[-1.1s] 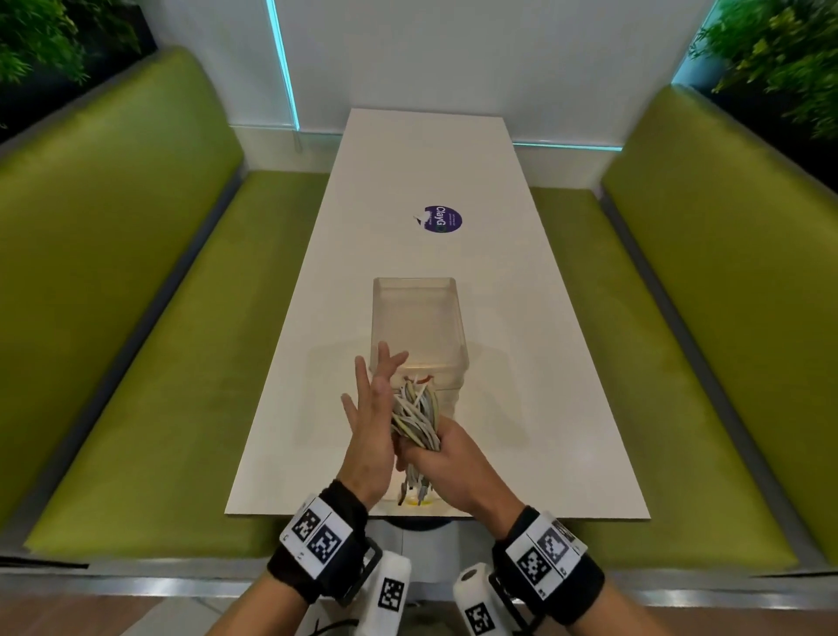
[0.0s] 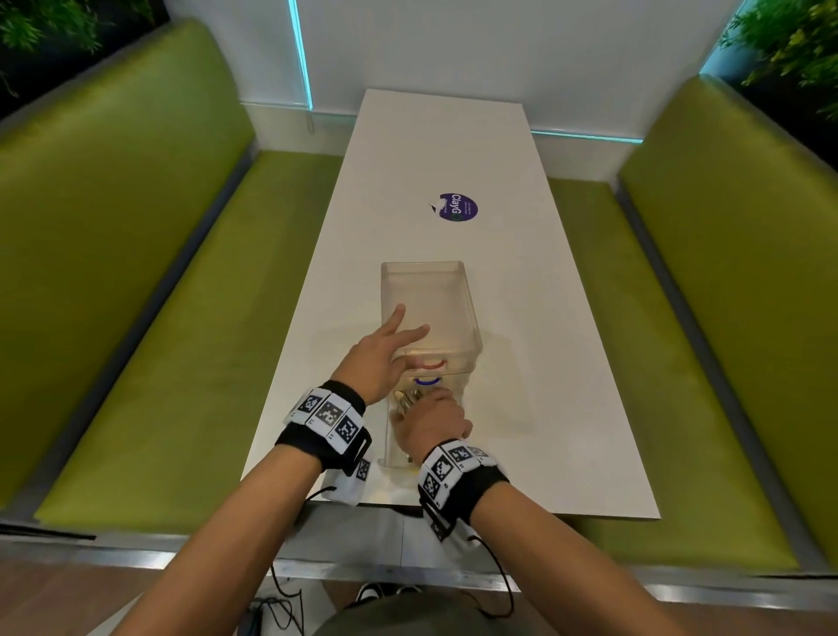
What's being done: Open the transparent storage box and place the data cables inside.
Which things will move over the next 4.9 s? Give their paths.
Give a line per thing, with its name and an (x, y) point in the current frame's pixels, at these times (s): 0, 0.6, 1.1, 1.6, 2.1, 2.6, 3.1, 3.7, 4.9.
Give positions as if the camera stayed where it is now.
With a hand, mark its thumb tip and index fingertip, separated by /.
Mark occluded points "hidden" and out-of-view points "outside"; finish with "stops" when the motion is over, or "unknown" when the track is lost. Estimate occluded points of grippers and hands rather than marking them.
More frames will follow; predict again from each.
bundle of white data cables: (414, 407) (417, 424) (417, 424) (419, 418) (419, 419) (420, 421) (421, 405) (417, 398) (418, 387)
clear plastic drawer with yellow handle: (422, 430) (422, 430) (422, 430) (422, 430) (422, 430) (422, 430) (424, 409) (426, 397) (427, 387)
right hand: (398, 409)/(452, 391) (452, 449)/(444, 422) (441, 458)/(433, 462) (389, 458)/(393, 442) (380, 435)/(391, 427) (413, 470)/(396, 436) (436, 457)/(425, 432) (438, 439)/(427, 423) (437, 424)/(422, 402)

